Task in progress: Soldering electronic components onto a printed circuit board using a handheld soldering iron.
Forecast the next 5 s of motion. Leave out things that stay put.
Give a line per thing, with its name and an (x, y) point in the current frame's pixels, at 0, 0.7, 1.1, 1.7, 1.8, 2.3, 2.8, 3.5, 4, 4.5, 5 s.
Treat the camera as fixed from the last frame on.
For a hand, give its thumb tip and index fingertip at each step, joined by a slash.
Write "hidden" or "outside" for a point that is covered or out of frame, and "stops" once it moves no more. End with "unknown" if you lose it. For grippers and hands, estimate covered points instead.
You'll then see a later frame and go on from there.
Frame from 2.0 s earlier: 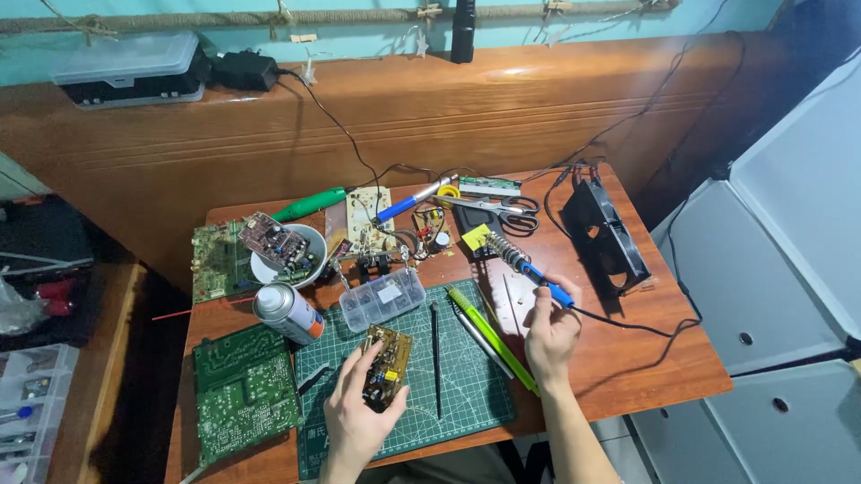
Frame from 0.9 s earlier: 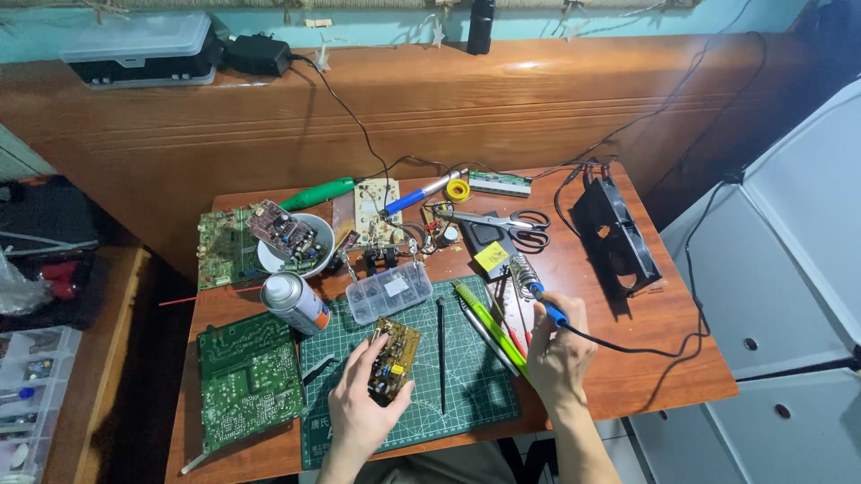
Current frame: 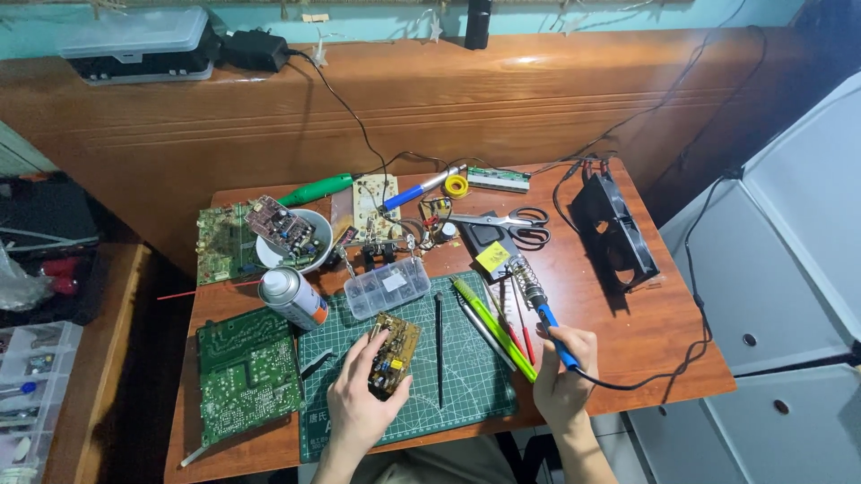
blue-handled soldering iron: (549, 320) (543, 328) (541, 330) (532, 337) (533, 347) (511, 373) (471, 329) (477, 369) (483, 388) (465, 397) (463, 402)
left hand: (407, 378)/(382, 333) (407, 379)/(383, 332) (407, 378)/(383, 332) (408, 376)/(384, 330) (407, 375)/(384, 330) (399, 375)/(371, 327) (393, 376)/(369, 330) (391, 377)/(370, 335) (392, 381)/(368, 338) (393, 382)/(375, 346) (389, 379)/(381, 351)
right hand: (548, 346)/(551, 329) (537, 336)/(545, 324) (534, 345)/(537, 327) (530, 365)/(533, 351) (527, 372)/(530, 362) (518, 406)/(520, 389) (489, 357)/(481, 312) (490, 374)/(469, 353) (477, 374)/(471, 375) (453, 388)/(450, 390) (450, 391)/(449, 394)

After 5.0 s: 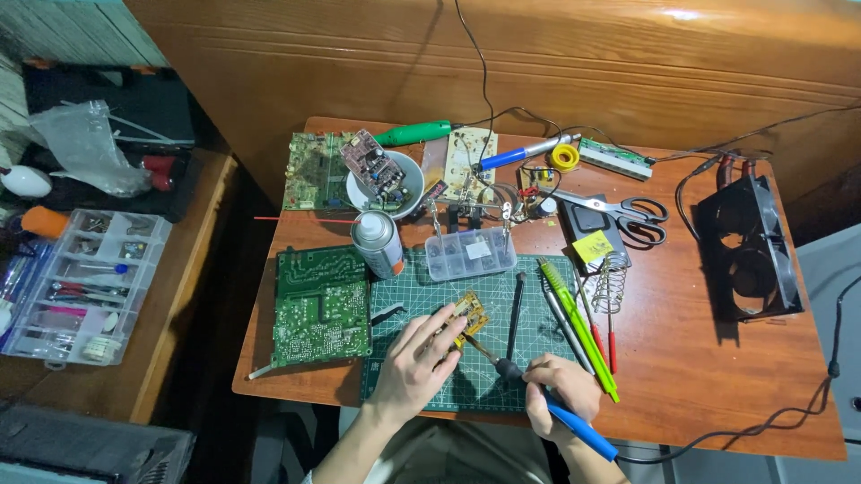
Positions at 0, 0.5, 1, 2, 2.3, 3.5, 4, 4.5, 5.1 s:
left hand: (457, 347)/(460, 320) (457, 348)/(461, 321) (457, 350)/(466, 324) (457, 349)/(450, 303) (457, 349)/(450, 304) (459, 351)/(458, 314) (455, 347)/(462, 320) (456, 351)/(453, 301) (457, 351)/(457, 304)
right hand: (530, 382)/(524, 382) (532, 386)/(526, 385) (538, 388)/(528, 385) (529, 384)/(520, 385) (524, 383)/(517, 383) (541, 370)/(534, 368) (537, 373)/(529, 371) (532, 378)/(524, 373) (531, 380)/(523, 376)

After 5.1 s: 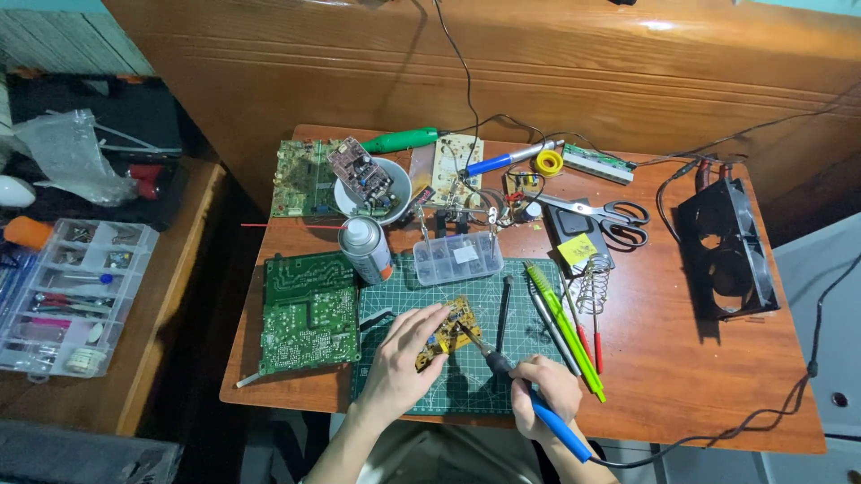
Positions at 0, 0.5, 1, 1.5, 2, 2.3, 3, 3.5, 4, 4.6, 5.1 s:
blue-handled soldering iron: (526, 391) (527, 393) (524, 390) (529, 391) (528, 390) (541, 392) (555, 390) (555, 393) (551, 396) (548, 395) (544, 393)
left hand: (445, 355)/(445, 308) (444, 354)/(443, 306) (445, 355)/(444, 307) (447, 356)/(439, 305) (446, 357)/(439, 306) (445, 357)/(440, 307) (442, 354)/(455, 326) (442, 354)/(453, 326) (441, 355)/(459, 339) (438, 352)/(455, 328) (439, 354)/(449, 321)
right hand: (518, 381)/(510, 378) (519, 382)/(513, 377) (516, 381)/(510, 377) (519, 380)/(511, 376) (519, 378)/(511, 376) (532, 379)/(522, 375) (553, 377)/(537, 372) (556, 380)/(539, 377) (551, 386)/(535, 382) (549, 385)/(533, 381) (545, 382)/(527, 378)

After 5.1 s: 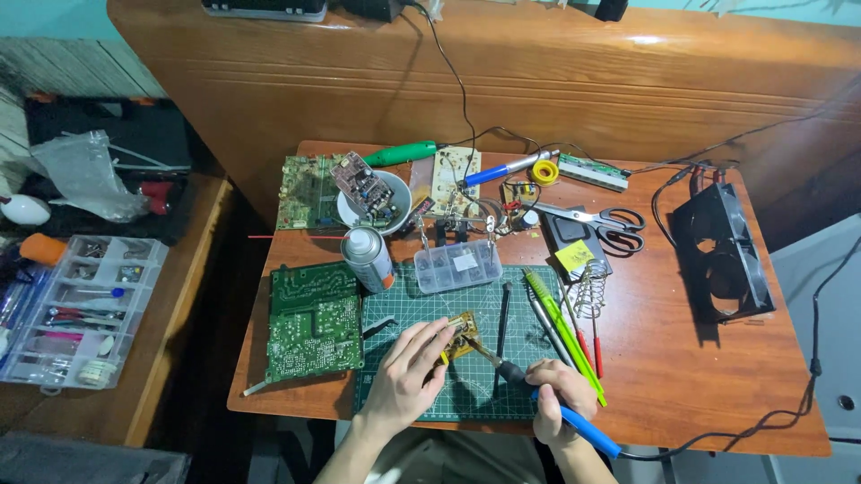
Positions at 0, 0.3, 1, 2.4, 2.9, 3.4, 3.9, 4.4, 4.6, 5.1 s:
blue-handled soldering iron: (543, 397) (544, 397) (554, 370) (535, 386) (536, 390) stops
right hand: (544, 385)/(527, 383) (543, 384)/(526, 381) (534, 360)/(536, 351) (515, 372)/(511, 364) (516, 375)/(513, 368) (513, 375)/(510, 364) (512, 375)/(509, 364) (519, 374)/(515, 365) (514, 375)/(511, 365) (514, 379)/(509, 370)

